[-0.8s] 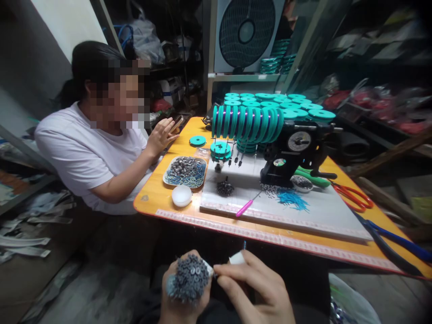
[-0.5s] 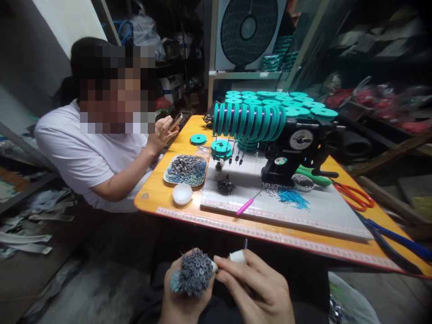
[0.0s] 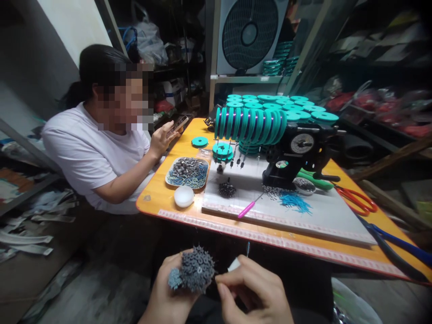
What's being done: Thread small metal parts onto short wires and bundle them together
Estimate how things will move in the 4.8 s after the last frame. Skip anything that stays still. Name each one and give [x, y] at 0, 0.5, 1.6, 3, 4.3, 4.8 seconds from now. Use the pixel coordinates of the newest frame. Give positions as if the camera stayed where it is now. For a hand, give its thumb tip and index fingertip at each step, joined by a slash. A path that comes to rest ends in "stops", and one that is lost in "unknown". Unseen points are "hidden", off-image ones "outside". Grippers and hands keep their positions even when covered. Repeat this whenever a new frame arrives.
large gray bundle of metal parts on wires: [198, 268] [182, 258] [162, 197] stops
small light-blue wire bundle: [175, 278] [156, 273] [145, 209] [207, 285] [155, 261] [207, 255]
dark wire bundle with thin stem: [248, 249] [239, 247] hidden [253, 248] hidden hidden
left hand: [207, 274]/[197, 272] [195, 267]/[188, 264] [150, 211]/[156, 216] [202, 282]/[209, 282] [164, 259]/[169, 283] [220, 265]/[218, 265]
right hand: [224, 282]/[216, 288] [209, 279]/[203, 276] [220, 255]/[211, 252] [226, 274]/[215, 277] [232, 282]/[230, 293] [242, 269]/[224, 261]

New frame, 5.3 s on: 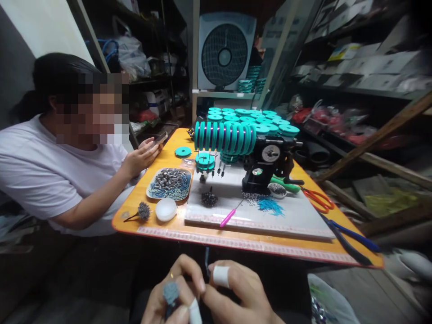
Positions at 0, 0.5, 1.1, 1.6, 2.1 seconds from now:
small light-blue wire bundle: [171, 293] [173, 298] [177, 304] [134, 296] [109, 243]
dark wire bundle with thin stem: [207, 263] [218, 223] hidden hidden hidden
left hand: [192, 291]/[190, 320] [163, 182]/[172, 177] [177, 200]/[183, 200] [149, 304]/[153, 280] [127, 243]/[146, 239]
right hand: [212, 285]/[203, 292] [213, 228]/[225, 238] [236, 210]/[217, 202] unknown

